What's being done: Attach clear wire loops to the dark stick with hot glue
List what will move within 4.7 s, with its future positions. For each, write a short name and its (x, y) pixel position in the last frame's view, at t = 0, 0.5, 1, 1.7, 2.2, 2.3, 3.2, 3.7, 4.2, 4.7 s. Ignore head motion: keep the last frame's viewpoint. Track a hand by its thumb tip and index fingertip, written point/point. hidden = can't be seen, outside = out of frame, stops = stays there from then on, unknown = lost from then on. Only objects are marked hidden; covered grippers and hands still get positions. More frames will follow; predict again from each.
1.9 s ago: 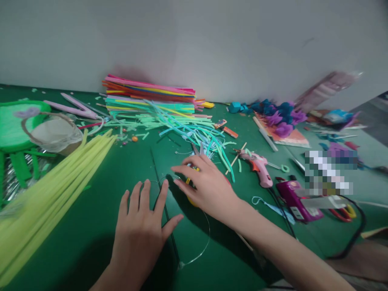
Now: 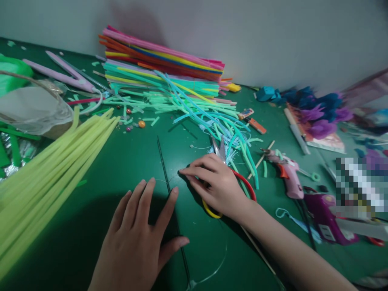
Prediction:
pink hot glue gun: (289, 171) (289, 171) (289, 171) (289, 171) (289, 171) (289, 171) (289, 166) (311, 151) (210, 156) (206, 158)
left hand: (182, 232)/(177, 192) (178, 228)/(176, 192) (180, 230)/(178, 190) (179, 231)/(177, 191) (179, 230)/(176, 191) (180, 231)/(176, 192) (172, 222)/(177, 193) (175, 226)/(177, 194) stops
right hand: (190, 175)/(180, 172) (186, 182)/(176, 176) (197, 188)/(186, 172) (200, 186)/(186, 174) (198, 185)/(185, 173) (198, 185)/(185, 173) (277, 169)/(293, 174) (295, 162)/(311, 160) (213, 172)/(223, 159) (214, 174)/(220, 163)

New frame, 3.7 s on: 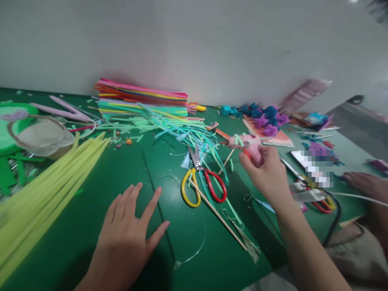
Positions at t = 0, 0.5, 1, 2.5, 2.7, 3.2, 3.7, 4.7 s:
pink hot glue gun: (250, 145) (180, 159) (177, 160) (179, 159) (179, 159) (176, 160) stops
right hand: (240, 154)/(251, 152) (184, 168)/(189, 158) (184, 169)/(187, 160) stops

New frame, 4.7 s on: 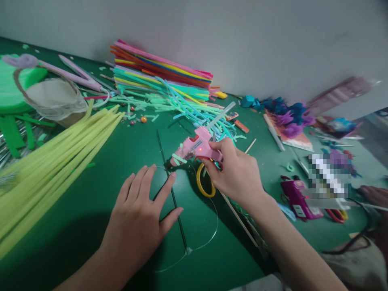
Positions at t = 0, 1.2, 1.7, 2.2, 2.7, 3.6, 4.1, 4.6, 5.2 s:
pink hot glue gun: (199, 145) (204, 147) (203, 146) (201, 146) (205, 146) (251, 145) (207, 149) stops
right hand: (208, 156)/(212, 150) (206, 158)/(214, 151) (206, 158)/(213, 151) (205, 157)/(212, 150) (205, 158)/(216, 148) (242, 152)/(254, 155) (210, 160)/(215, 151) (210, 160)/(214, 153) (210, 159)/(217, 151)

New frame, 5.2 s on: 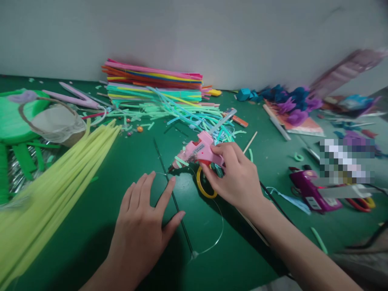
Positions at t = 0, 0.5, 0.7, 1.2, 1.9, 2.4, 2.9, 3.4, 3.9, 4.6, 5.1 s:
pink hot glue gun: (200, 151) (199, 153) (200, 152) (218, 149) (274, 142) (269, 145) (269, 150) stops
right hand: (205, 161)/(211, 152) (203, 163)/(209, 154) (204, 163)/(210, 153) (215, 158)/(225, 158) (269, 144)/(293, 139) (262, 146)/(277, 141) (192, 186)/(182, 178) (181, 177)/(175, 162) (181, 174)/(176, 164) (179, 165)/(177, 166) (179, 166)/(176, 166)

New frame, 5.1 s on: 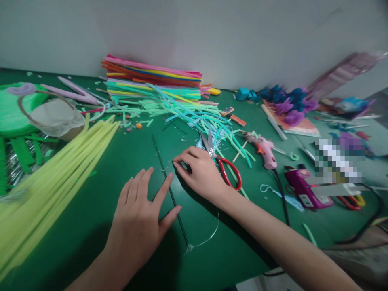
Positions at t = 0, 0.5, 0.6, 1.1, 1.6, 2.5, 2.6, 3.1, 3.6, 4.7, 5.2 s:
clear wire loop: (218, 216) (219, 216) (219, 216) (219, 216) (219, 216) (217, 229) stops
right hand: (176, 162)/(174, 162) (177, 161)/(174, 163) (177, 161)/(174, 163) (176, 161)/(173, 162) (177, 161)/(173, 162) (178, 174)/(172, 164) (180, 175)/(172, 164) (182, 176)/(173, 164) (181, 178)/(170, 166) (185, 175)/(173, 161) (180, 177)/(171, 165)

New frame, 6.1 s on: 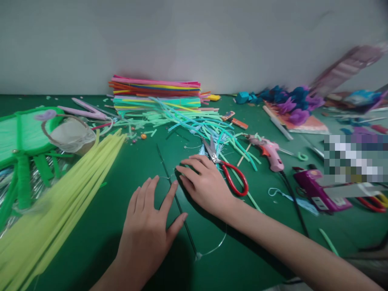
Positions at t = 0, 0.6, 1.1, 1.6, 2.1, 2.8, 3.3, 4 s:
right hand: (182, 174)/(177, 168) (177, 168)/(177, 169) (177, 168)/(177, 170) (178, 168)/(176, 170) (182, 171)/(171, 171) (183, 179)/(166, 177) (183, 177)/(166, 175) (181, 175)/(173, 172)

